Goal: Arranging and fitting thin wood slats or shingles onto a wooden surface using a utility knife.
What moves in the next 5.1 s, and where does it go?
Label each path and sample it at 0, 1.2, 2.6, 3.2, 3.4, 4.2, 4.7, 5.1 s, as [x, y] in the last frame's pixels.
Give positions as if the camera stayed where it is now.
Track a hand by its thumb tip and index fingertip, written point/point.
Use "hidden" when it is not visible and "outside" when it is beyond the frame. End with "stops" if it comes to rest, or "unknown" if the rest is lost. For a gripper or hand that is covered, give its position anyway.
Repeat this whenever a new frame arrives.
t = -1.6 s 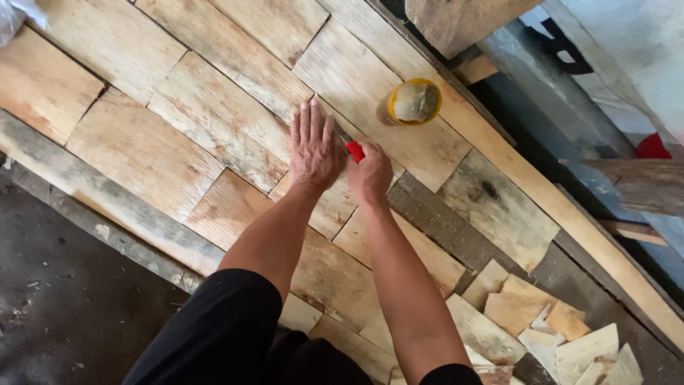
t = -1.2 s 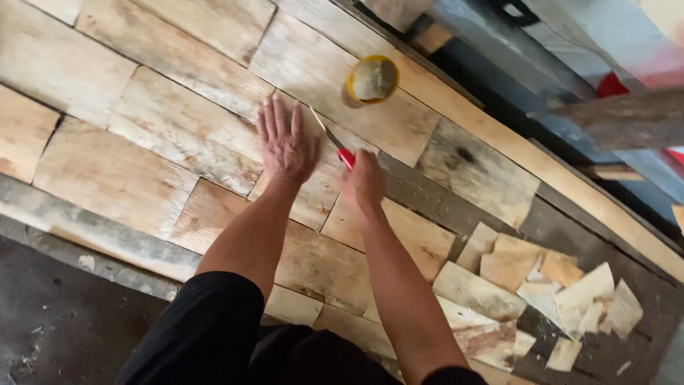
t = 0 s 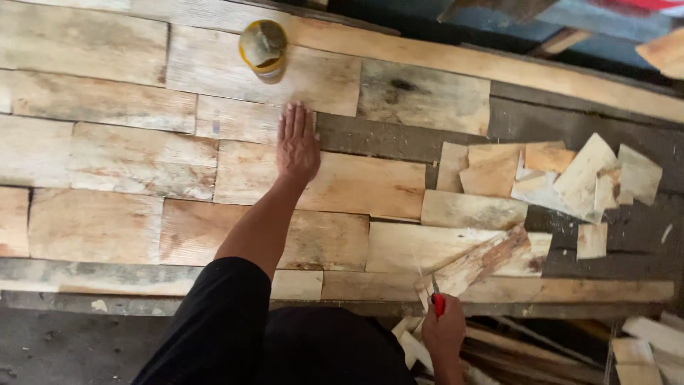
red utility knife: [438, 303] [496, 359] [546, 262] [475, 177] [460, 155] [453, 151] [448, 152] [445, 151]
wood slat with reddish-brown stain: [473, 265] [473, 265] [484, 280] [393, 171] [381, 146] [380, 143] stops
left hand: [318, 134]/[309, 108] [360, 213]/[348, 196] [426, 287]/[422, 292] [318, 167]/[318, 162] [307, 142]/[309, 140] [307, 135]/[310, 135] [308, 134]/[307, 134] [313, 134]/[307, 135]
right hand: [431, 297]/[439, 295] [511, 341]/[511, 337] [534, 261]/[540, 253] [457, 176]/[463, 170] [442, 160]/[449, 152] [438, 157]/[444, 151] [434, 157]/[439, 154] [430, 159]/[439, 158]

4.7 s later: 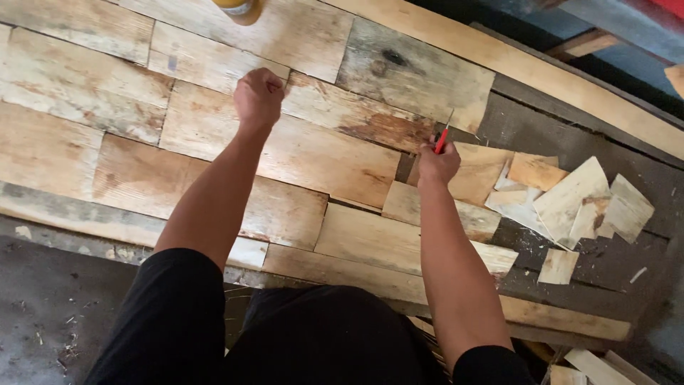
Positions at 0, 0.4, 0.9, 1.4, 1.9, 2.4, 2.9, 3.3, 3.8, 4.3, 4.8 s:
red utility knife: [441, 140] [437, 138] [435, 140] [436, 141] [444, 142] [417, 193] [415, 195] [452, 197] [398, 267] [423, 223] [417, 216]
grey-streaked wood slat: [440, 212] [440, 212] [440, 212] [440, 212] [440, 212] [445, 211] [445, 215] [461, 215] [426, 291] [414, 282] [414, 282]
long thin wood strip: hidden hidden hidden hidden hidden hidden hidden hidden [412, 231] [428, 226] [428, 222]
left hand: [280, 87]/[279, 87] [287, 88]/[278, 87] [286, 89]/[279, 87] [281, 84]/[279, 85] [280, 87]/[278, 87] [311, 135]/[303, 122] [344, 216]/[326, 177] [346, 219]/[328, 181] [347, 225]/[337, 189] [342, 225]/[337, 194] [341, 226]/[334, 194]
right hand: [424, 143]/[431, 140] [419, 143]/[429, 144] [418, 145]/[430, 142] [419, 145]/[434, 144] [432, 142]/[438, 138] [412, 207]/[418, 180] [408, 205]/[417, 188] [444, 200]/[450, 193] [396, 278]/[397, 267] [418, 223]/[424, 219] [412, 219]/[419, 212]

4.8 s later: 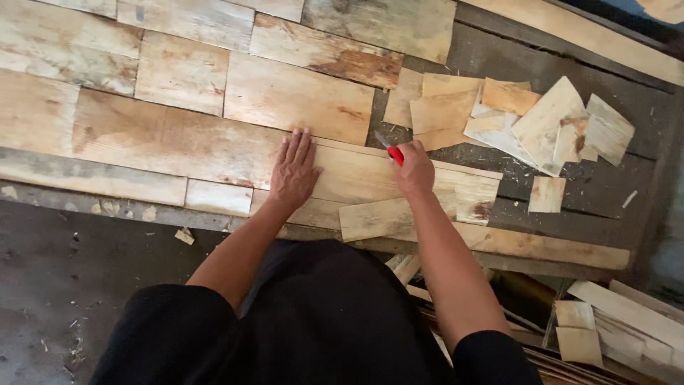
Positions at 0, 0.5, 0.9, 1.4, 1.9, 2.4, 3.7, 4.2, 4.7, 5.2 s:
red utility knife: [395, 155] [397, 155] [397, 154] [394, 157] [409, 155] [425, 199] [372, 187] [330, 193] [352, 195] [366, 190]
grey-streaked wood slat: [395, 217] [395, 217] [395, 217] [395, 217] [395, 217] [395, 217] [301, 117] [249, 103] [258, 102] [258, 102]
left hand: [321, 170]/[311, 138] [337, 178]/[328, 148] [338, 178]/[324, 147] [340, 178]/[324, 145] [338, 179]/[323, 146] [343, 184]/[328, 158] [266, 176]/[265, 176] [233, 169]/[228, 168] [225, 188]/[214, 187] [334, 165]/[322, 161]
right hand: [391, 160]/[397, 151] [394, 158]/[398, 146] [395, 159]/[397, 149] [395, 162]/[396, 152] [407, 160]/[410, 148] [419, 203]/[429, 191] [371, 195]/[375, 175] [333, 202]/[335, 187] [355, 203]/[363, 181] [516, 172]/[543, 163]

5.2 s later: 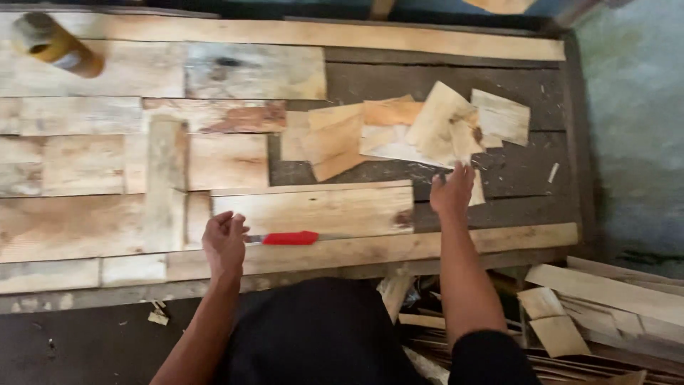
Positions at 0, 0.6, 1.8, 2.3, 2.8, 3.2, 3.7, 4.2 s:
long orange wood strip: [392, 112] [392, 112] [392, 112] [392, 112] [392, 112] [392, 112] [392, 112] [458, 112]
pale speckled rectangular wood piece: [439, 122] [439, 122] [439, 122] [476, 126] [505, 125] [419, 155] [409, 150] [409, 150]
bunch of pale brown-stained wood scraps: [486, 123] [486, 123] [493, 121] [530, 140] [552, 160] [500, 193] [442, 165] [442, 165]
left hand: [239, 215]/[232, 214] [316, 209]/[303, 204] [352, 160]/[355, 153] [354, 159]/[357, 153] [356, 161]/[359, 150] [360, 148]/[356, 148] [377, 155]/[361, 149] [368, 203]/[364, 191]
right hand: [437, 177]/[460, 162] [463, 151]/[497, 121] [486, 133]/[495, 113] [533, 142]/[545, 131] [559, 153]/[572, 142] [507, 187]/[505, 188] [452, 128]/[454, 111] [457, 127]/[449, 102]

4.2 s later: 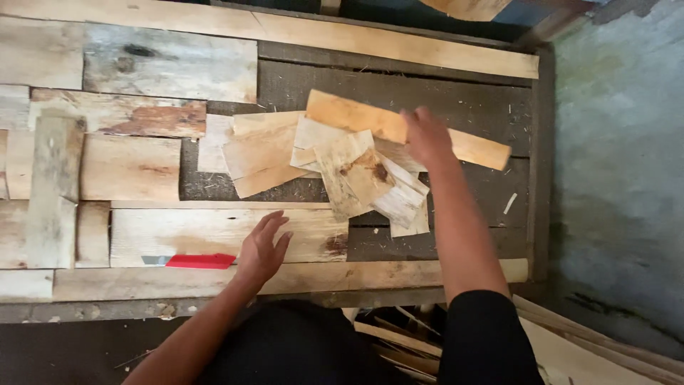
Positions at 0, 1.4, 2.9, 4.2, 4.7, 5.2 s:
long orange wood strip: [407, 129] [439, 203] [484, 186] stops
pale speckled rectangular wood piece: [344, 171] [344, 171] [341, 180] [358, 151] [369, 179] [367, 260]
bunch of pale brown-stained wood scraps: [385, 187] [385, 187] [376, 181] [398, 158] [402, 184] [413, 260]
wide tan wood sheet: [264, 159] [264, 159] [264, 159] [265, 139] [259, 155] [264, 174]
tan wood slat: [274, 121] [274, 121] [274, 121] [285, 167] [299, 194] [283, 237]
cream wood slat: [311, 142] [311, 142] [309, 158] [323, 113] [345, 134] [349, 234]
left hand: [289, 235]/[285, 221] [265, 234]/[265, 226] [246, 222]/[234, 214] [236, 169]/[243, 172] [223, 188]/[244, 186] [251, 250]/[258, 242]
right hand: [412, 144]/[403, 114] [430, 238]/[461, 225] [355, 193]/[365, 145] [361, 156]/[384, 81] [375, 191]/[393, 118] [372, 265]/[377, 198]

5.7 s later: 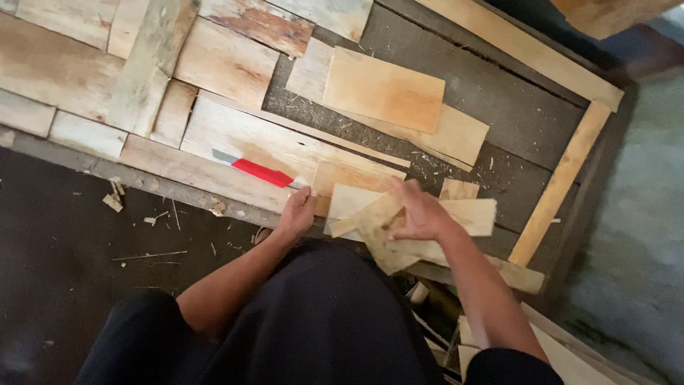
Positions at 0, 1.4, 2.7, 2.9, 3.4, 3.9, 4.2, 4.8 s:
long thin wood strip: [303, 128] [311, 134] [316, 136] [320, 137] [318, 139] stops
bunch of pale brown-stained wood scraps: [425, 237] [414, 227] stops
left hand: [316, 194]/[319, 198] [286, 143]/[260, 111] [288, 143]/[260, 111] [289, 144]/[261, 111] [283, 142]/[253, 116] [266, 137]/[231, 113] [268, 136]/[223, 107] [268, 136]/[222, 104]
right hand: [388, 242]/[389, 178] [410, 169]/[408, 165] [418, 172]/[422, 169] stops

